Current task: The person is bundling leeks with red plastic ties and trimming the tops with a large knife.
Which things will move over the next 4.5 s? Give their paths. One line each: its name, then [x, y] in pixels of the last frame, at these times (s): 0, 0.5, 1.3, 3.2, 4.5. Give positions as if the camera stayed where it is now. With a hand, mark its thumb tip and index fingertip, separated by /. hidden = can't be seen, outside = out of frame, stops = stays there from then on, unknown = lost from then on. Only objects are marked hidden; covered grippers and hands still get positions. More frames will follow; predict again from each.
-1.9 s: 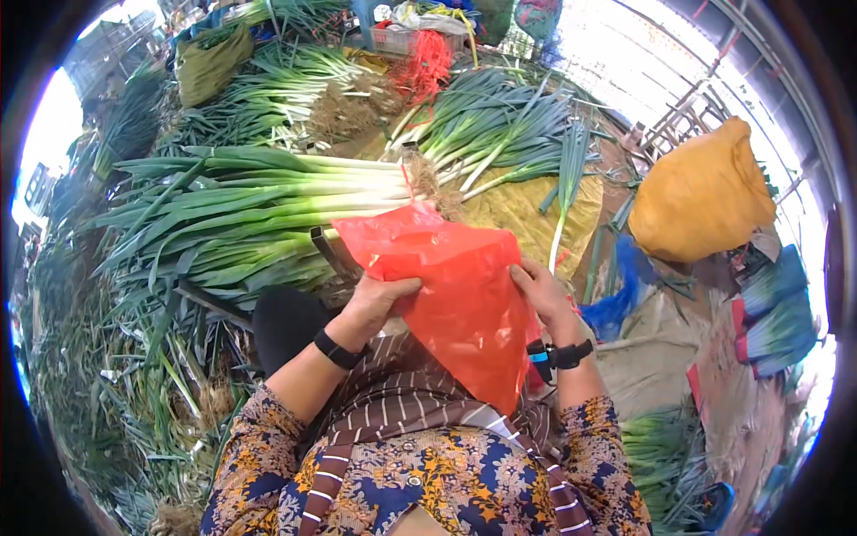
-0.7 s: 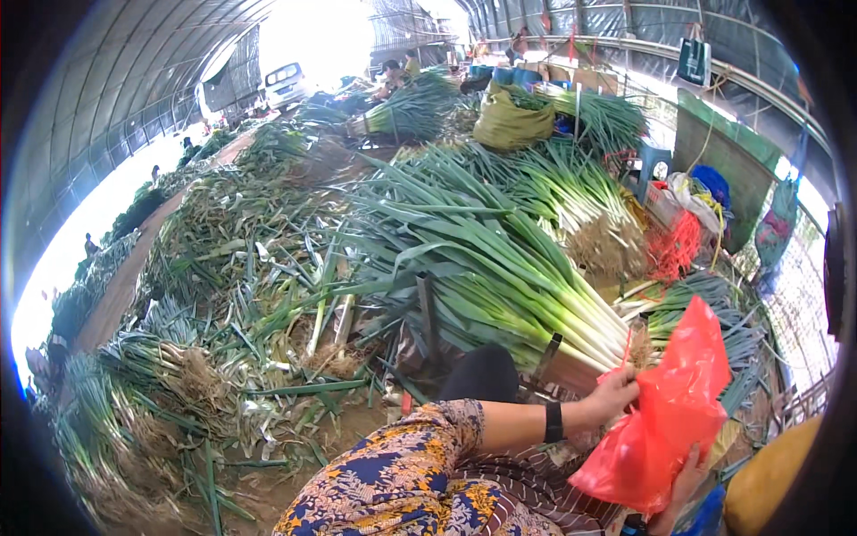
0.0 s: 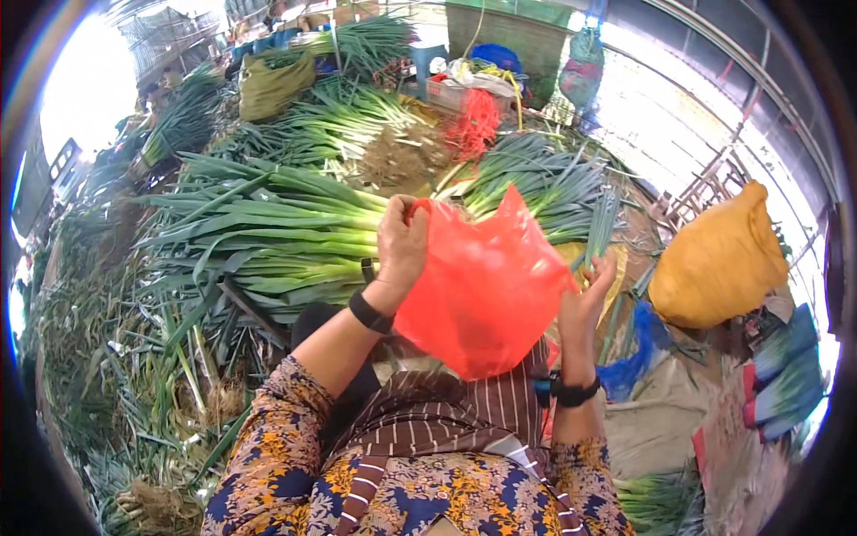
red plastic bag: [482, 288] [490, 269] [543, 253] [552, 271] hidden
left hand: [425, 201]/[419, 205] [478, 315]/[483, 297] [470, 208]/[483, 202] [494, 259]/[499, 246] [372, 509]/[375, 508]
right hand: [553, 278]/[601, 249] [556, 285]/[560, 263] [617, 298]/[612, 284] [581, 318]/[578, 320] [507, 305]/[510, 305]

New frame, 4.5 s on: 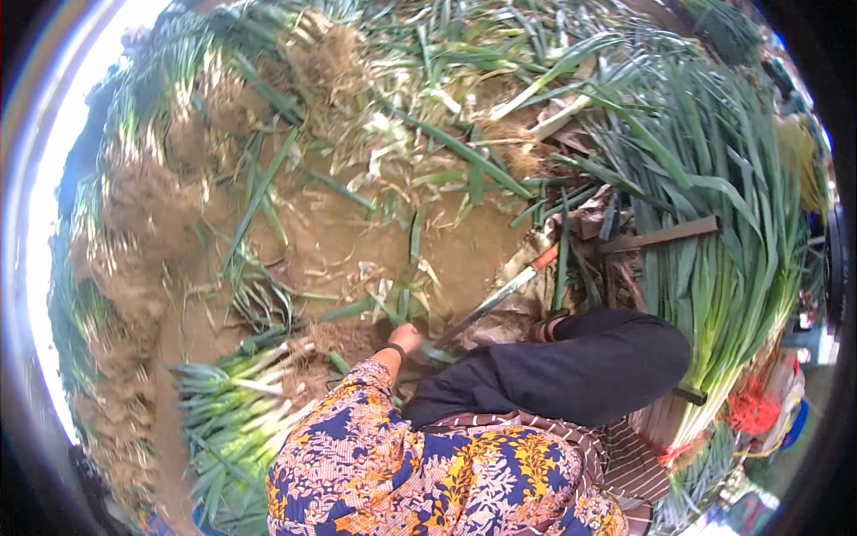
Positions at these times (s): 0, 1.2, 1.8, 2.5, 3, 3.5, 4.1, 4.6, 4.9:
long thin green leek leaf strands: hidden hidden hidden [621, 255] hidden hidden hidden [660, 309] [610, 300]
left hand: [418, 332]/[418, 332] [338, 293]/[339, 289] [510, 284]/[515, 276] [357, 313]/[351, 306] [364, 327]/[348, 323] [315, 326]/[316, 329] [328, 318]/[317, 317] [339, 189]/[338, 174] [595, 323]/[619, 309]
right hand: [624, 486]/[623, 485] [688, 499]/[688, 500] [659, 365]/[672, 328] [686, 244]/[671, 256] [729, 272]/[721, 274] [720, 326]/[716, 326] [694, 332]/[688, 333] [675, 291]/[667, 283] [612, 320]/[607, 286]

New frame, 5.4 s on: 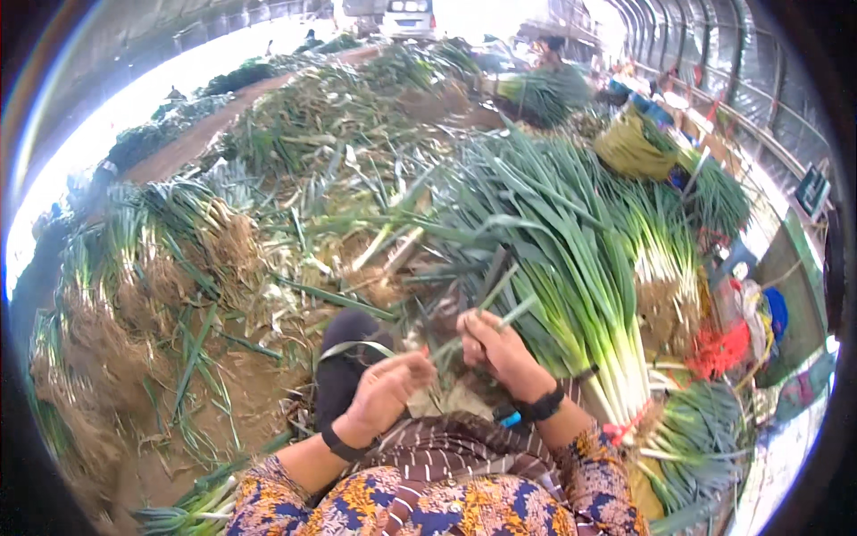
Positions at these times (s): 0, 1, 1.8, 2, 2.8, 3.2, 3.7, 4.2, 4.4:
long thin green leek leaf strands: [449, 344] [518, 302] [531, 339] [539, 367] [536, 422] [542, 450] [508, 463] [528, 435] [532, 443]
left hand: [406, 369]/[423, 357] [408, 346]/[415, 352] [433, 356]/[448, 383] [424, 381]/[430, 404] [399, 414]/[392, 419] [388, 408]/[398, 398] [434, 397]/[425, 398] [477, 379]/[457, 384] [499, 379]/[483, 386]
right hand: [470, 314]/[460, 325] [641, 220]/[630, 231] [722, 267]/[713, 276] [707, 285]/[700, 293] [656, 400]/[648, 401] [652, 451]/[646, 449] [587, 498]/[580, 496] outside outside

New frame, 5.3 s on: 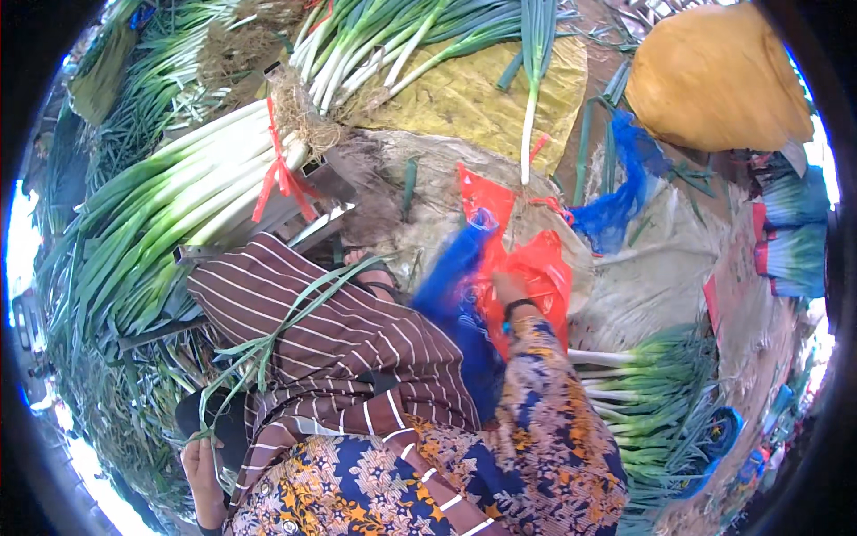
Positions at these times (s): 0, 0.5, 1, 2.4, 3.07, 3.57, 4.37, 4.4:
red plastic bag: [533, 279] [695, 202] [672, 164] hidden hidden hidden hidden hidden
long thin green leek leaf strands: [279, 335] [294, 323] [276, 349] [215, 426] [238, 443] [236, 453] [234, 465] [236, 469]
blue mesh bag: [455, 265] [549, 247] [558, 231] hidden hidden hidden hidden hidden
left hand: [209, 426]/[221, 437] [212, 403]/[224, 415] [248, 398]/[252, 403] [227, 491]/[232, 489] [249, 514]/[259, 512] [247, 516]/[254, 516] [239, 524]/[244, 523] [230, 516]/[233, 513]
right hand: [515, 276]/[516, 273] [694, 212]/[690, 202] [482, 248]/[477, 240] [214, 320]/[232, 315] [272, 346]/[287, 345] [235, 341]/[239, 333] [194, 392]/[188, 396] [196, 396]/[190, 402]

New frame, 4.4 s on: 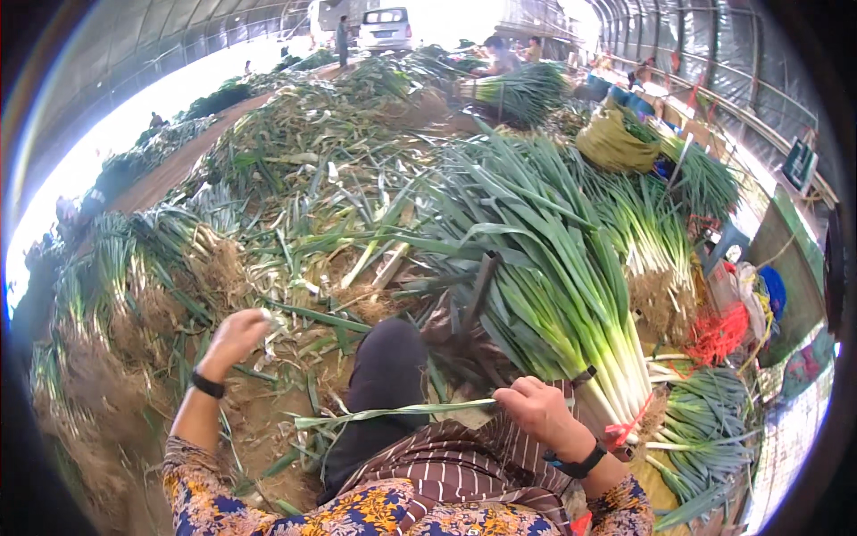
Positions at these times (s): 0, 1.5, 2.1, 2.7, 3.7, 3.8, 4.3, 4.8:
long thin green leek leaf strands: [399, 411] [474, 421] [477, 418] [458, 414] [457, 413] [455, 411] [445, 429] [448, 431]
left hand: [268, 328]/[267, 329] [466, 422]/[471, 412] [451, 416]/[453, 412] [449, 410]/[454, 401] [447, 412]/[453, 406] [446, 411]/[451, 406] [438, 429]/[446, 422] [439, 422]/[453, 414]
right hand: [506, 401]/[501, 393] [488, 422]/[486, 413] [518, 421]/[518, 420] [478, 426]/[471, 419] [461, 421]/[467, 419] [456, 422]/[461, 419] [453, 406]/[439, 400] [452, 419]/[441, 423]

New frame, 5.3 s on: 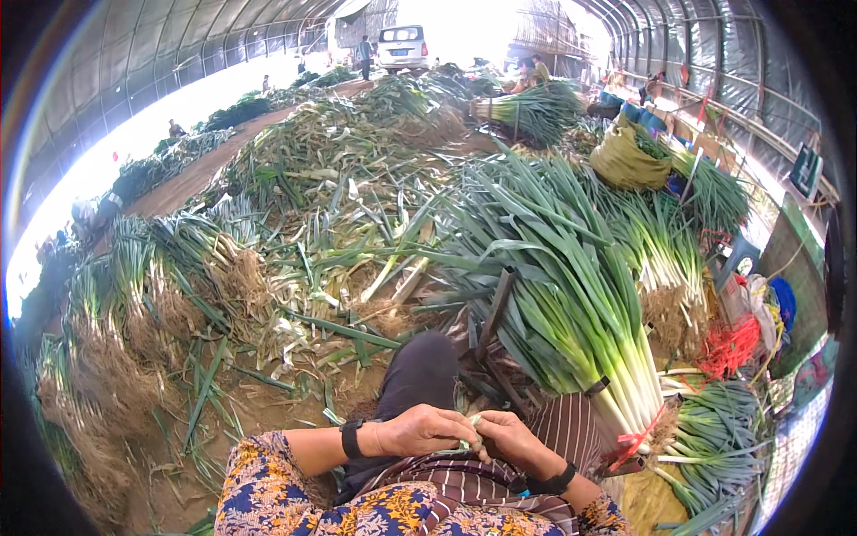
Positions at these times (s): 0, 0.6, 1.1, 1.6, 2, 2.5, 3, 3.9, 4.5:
long thin green leek leaf strands: [471, 431] [474, 429] [461, 423] [465, 421] [464, 419] [464, 431] [459, 424] [460, 445] [467, 460]
left hand: [461, 441]/[474, 439] [457, 443]/[467, 442] [456, 425]/[457, 429] [463, 417]/[455, 430] [462, 417]/[460, 431] [461, 426]/[463, 422] [462, 427]/[464, 415] [453, 438]/[459, 437] [439, 458]/[454, 453]
right hand: [476, 419]/[468, 430] [484, 407]/[472, 414] [472, 431]/[464, 414] [472, 425]/[474, 408] [473, 423]/[475, 414] [469, 432]/[469, 422] [469, 430]/[468, 428] [476, 437]/[478, 431] [507, 451]/[509, 443]

